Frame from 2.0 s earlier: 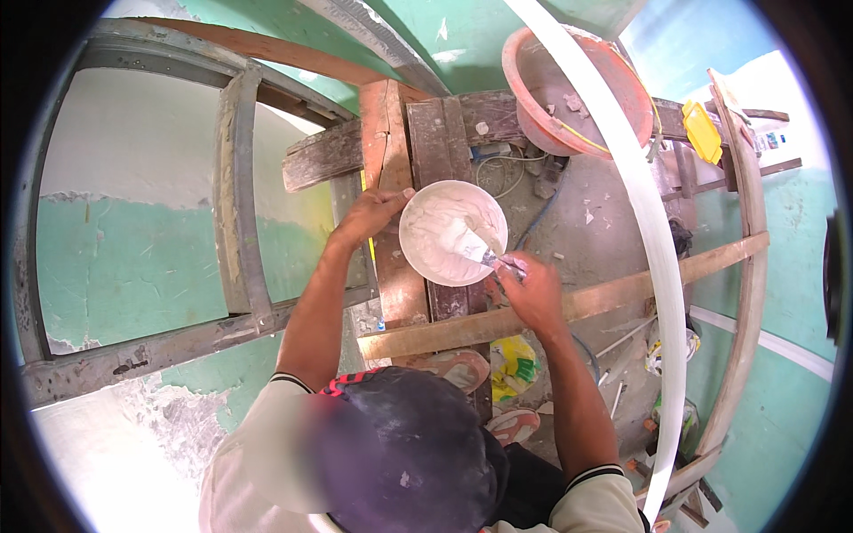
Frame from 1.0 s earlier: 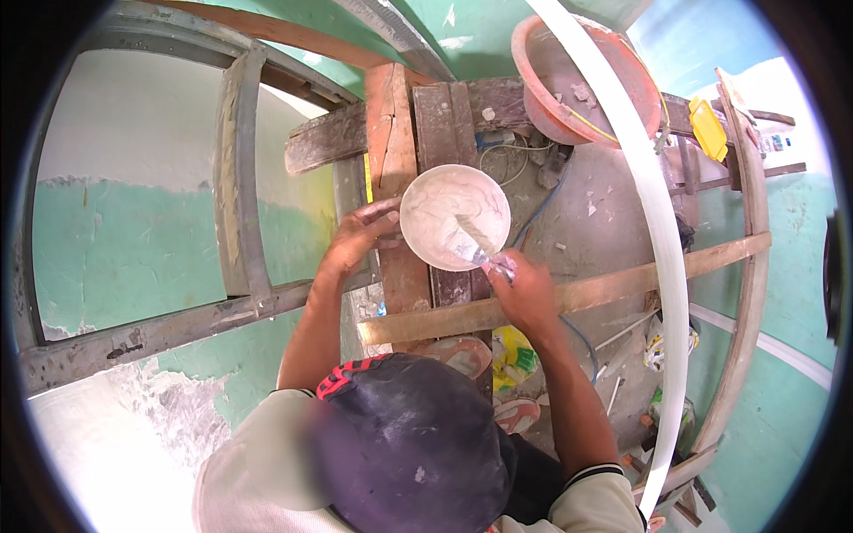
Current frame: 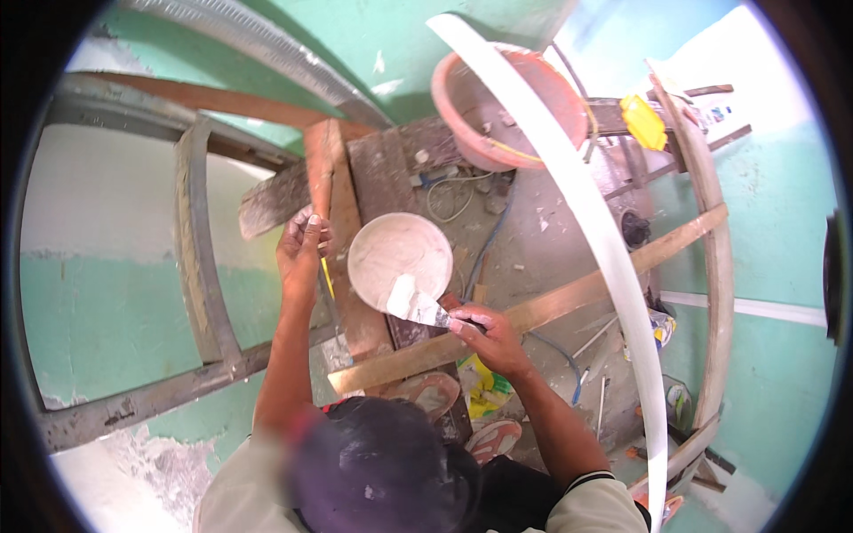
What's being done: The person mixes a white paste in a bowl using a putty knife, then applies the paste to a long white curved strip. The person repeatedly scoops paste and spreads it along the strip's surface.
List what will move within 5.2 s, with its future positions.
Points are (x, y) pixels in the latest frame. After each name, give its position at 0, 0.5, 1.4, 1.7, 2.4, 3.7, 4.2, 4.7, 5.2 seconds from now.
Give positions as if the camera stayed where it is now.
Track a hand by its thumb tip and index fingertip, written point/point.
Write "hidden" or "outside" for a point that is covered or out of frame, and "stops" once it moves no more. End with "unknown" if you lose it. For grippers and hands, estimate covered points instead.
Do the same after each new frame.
metal putty knife: (439, 316) (623, 236) outside outside outside (483, 12) (496, 32) (490, 18) (644, 121)
long white molding strip: (617, 266) (617, 266) (595, 227) (576, 208) (577, 190) (583, 195) (580, 199) (588, 205) (599, 247)
left hand: (322, 219)/(323, 211) (484, 85)/(486, 98) (485, 57)/(489, 61) (475, 51)/(485, 57) (481, 49)/(494, 51) (477, 48)/(490, 49) (473, 51)/(487, 51) (480, 53)/(491, 52) (487, 75)/(493, 74)
right hand: (454, 327)/(450, 322) (623, 267)/(621, 251) (516, 5)/(506, 0) outside outside (484, 24)/(478, 6) (491, 17)/(473, 25) (490, 23)/(490, 11) (640, 130)/(643, 114)

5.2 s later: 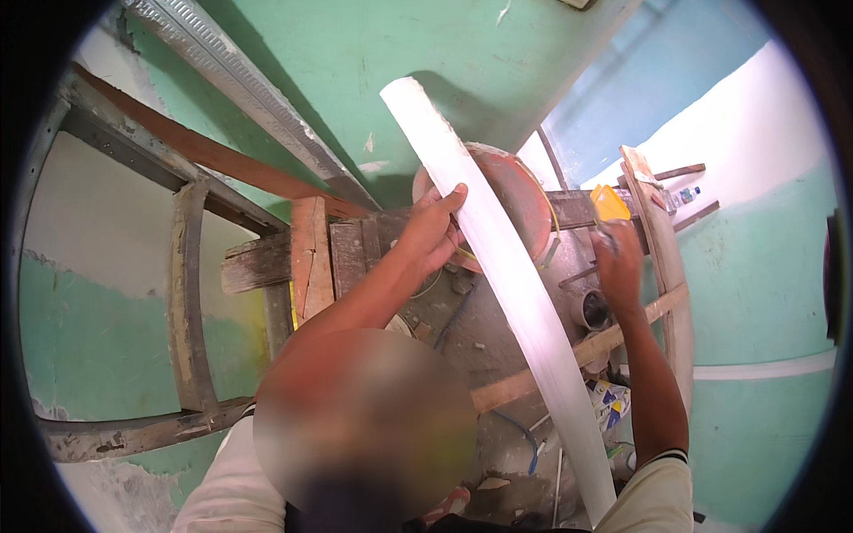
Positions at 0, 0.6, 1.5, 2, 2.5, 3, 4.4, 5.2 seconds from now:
metal putty knife: (602, 231) (608, 316) (372, 331) (382, 341) (524, 321) (550, 211) (545, 225) (547, 241)
long white molding strip: (546, 346) (549, 365) (539, 333) (539, 333) (539, 333) (559, 370) (555, 345) (562, 355)
left hand: (463, 186)/(470, 182) (458, 185)/(446, 170) (311, 326)/(337, 324) (293, 312)/(325, 317) (471, 287)/(477, 300) (526, 295)/(530, 291) (529, 295)/(538, 286) (530, 294)/(538, 285)
right hand: (597, 239)/(602, 224) (605, 335)/(603, 323) (387, 336)/(387, 331) (390, 353)/(389, 341) (527, 339)/(523, 326) (552, 221)/(551, 212) (542, 234)/(543, 231) (547, 251)/(544, 245)

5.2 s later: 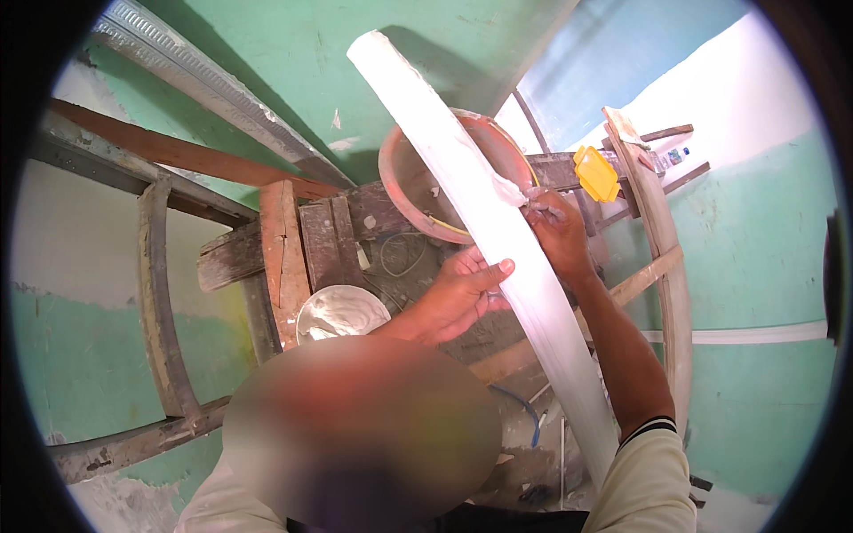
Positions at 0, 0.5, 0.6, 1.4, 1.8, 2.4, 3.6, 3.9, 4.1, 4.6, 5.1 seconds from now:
metal putty knife: (526, 203) (559, 216) (532, 180) (479, 120) (565, 206) (530, 209) (572, 249) (573, 289) (641, 291) (537, 331) (356, 333)
long white molding strip: (552, 326) (553, 326) (551, 324) (548, 322) (548, 325) (547, 325) (547, 333) (551, 336) (542, 335) (527, 316) (527, 316)
left hand: (510, 261)/(520, 251) (509, 261)/(520, 248) (507, 260)/(518, 247) (510, 262)/(520, 249) (508, 260)/(519, 250) (509, 260)/(519, 248) (501, 261)/(508, 252) (506, 260)/(511, 254) (500, 258)/(502, 255) (441, 261)/(445, 259) (311, 351)/(311, 332)
right hand: (527, 213)/(524, 207) (553, 230)/(554, 219) (532, 192)/(533, 181) (487, 132)/(488, 123) (551, 218)/(553, 209) (535, 216)/(531, 200) (570, 258)/(573, 256) (576, 295)/(576, 284) (634, 305)/(636, 296) (549, 346)/(550, 331) (374, 322)/(373, 321)

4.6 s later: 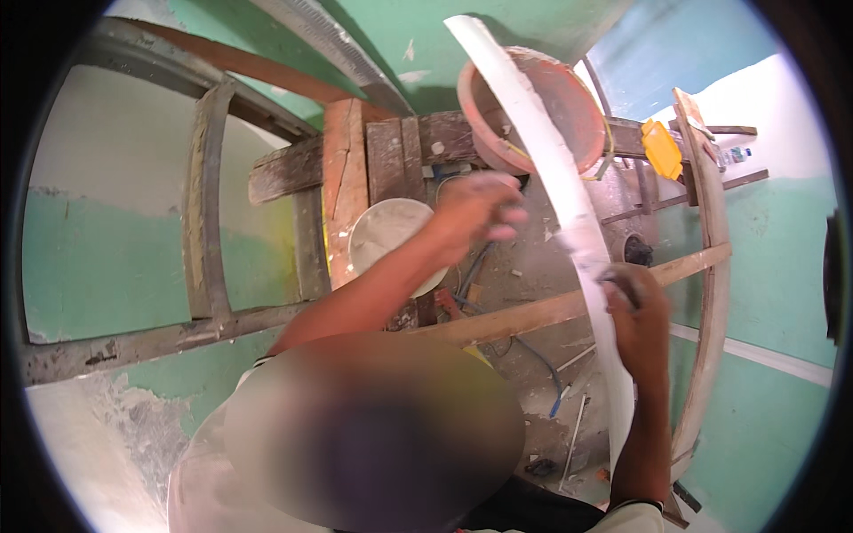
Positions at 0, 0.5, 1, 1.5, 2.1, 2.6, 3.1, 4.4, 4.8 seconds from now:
metal putty knife: (600, 269) (409, 252) (406, 241) (493, 260) (592, 243) (585, 221) (612, 289) (624, 239) (633, 224)
long white molding strip: (589, 253) (589, 253) (589, 253) (589, 253) (611, 311) (605, 310) (618, 315) (628, 305) (620, 297)
left hand: (510, 185)/(512, 187) (359, 267)/(360, 251) (370, 268)/(363, 243) (355, 264)/(359, 245) (553, 181)/(550, 186) (547, 191)/(546, 180) (556, 183)/(556, 175) (573, 175)/(574, 167) (564, 178)/(567, 168)
right hand: (610, 287)/(613, 271) (430, 242)/(428, 242) (411, 246)/(419, 237) (491, 270)/(488, 263) (584, 262)/(581, 247) (578, 238)/(573, 221) (619, 301)/(613, 277) (607, 247)/(629, 234) (617, 232)/(638, 220)

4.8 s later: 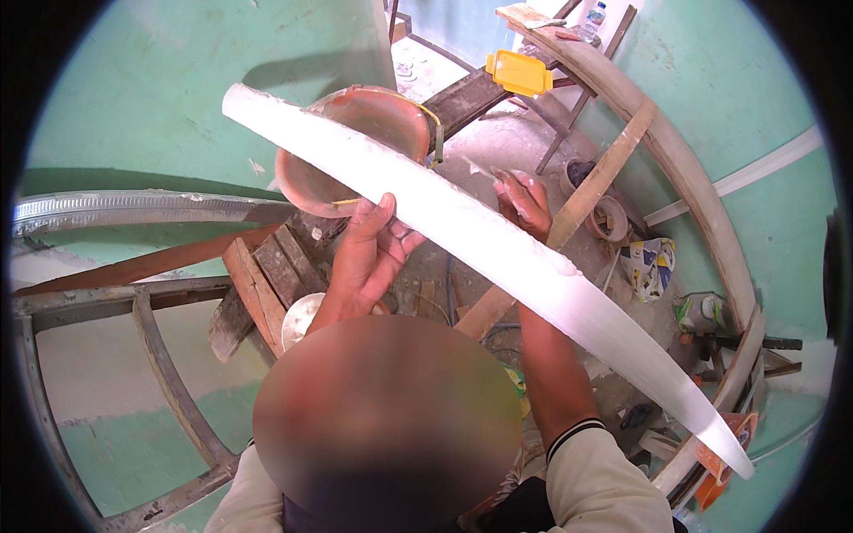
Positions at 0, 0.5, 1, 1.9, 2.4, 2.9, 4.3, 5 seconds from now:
metal putty knife: (496, 179) (505, 203) (589, 263) (525, 359) (345, 330) (328, 323) (574, 277) (571, 280)
long white molding strip: (516, 264) (523, 271) (542, 284) (508, 254) (502, 238) (502, 238) (502, 238) (580, 321)
left hand: (387, 198)/(392, 183) (386, 197)/(390, 186) (384, 197)/(389, 187) (392, 212)/(406, 204) (287, 339)/(295, 330) (304, 348)/(300, 328) (479, 262)/(487, 279) (481, 245)/(484, 243)
right hand: (487, 198)/(496, 171) (510, 231)/(514, 205) (577, 276)/(580, 257) (533, 375)/(533, 364) (365, 329)/(364, 322) (338, 320)/(343, 318) (571, 315)/(564, 309) (582, 298)/(569, 276)

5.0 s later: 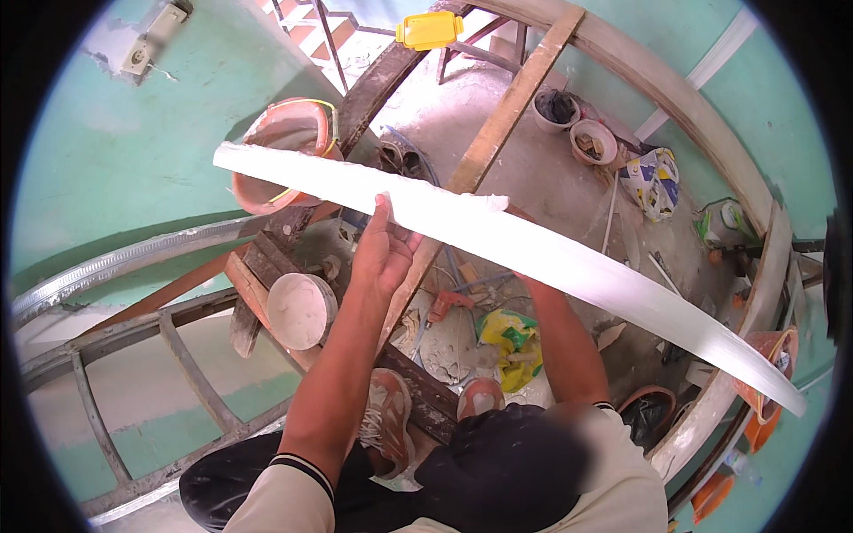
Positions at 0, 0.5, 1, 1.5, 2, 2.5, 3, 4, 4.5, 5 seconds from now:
metal putty knife: (497, 204) (492, 192) (495, 190) (544, 210) (552, 217) (560, 225) (519, 298) (305, 312) (296, 301) (271, 263)
long white molding strip: (513, 243) (508, 242) (503, 237) (514, 239) (519, 244) (524, 245) (451, 225) (300, 216) stops
left hand: (379, 195)/(394, 193) (380, 197)/(396, 194) (384, 197)/(401, 194) (383, 194)/(402, 192) (378, 195)/(397, 192) (382, 194)/(400, 190) (372, 201)/(404, 204) (294, 335)/(289, 317) (297, 337)/(289, 316) (278, 279)/(289, 263)
right hand: (512, 219)/(497, 200) (502, 210)/(492, 191) (493, 214)/(489, 194) (549, 229)/(536, 212) (568, 255)/(554, 232) (551, 243)/(545, 223) (523, 318)/(521, 314) (307, 303)/(312, 297) (301, 300)/(305, 290) (289, 277)/(284, 262)

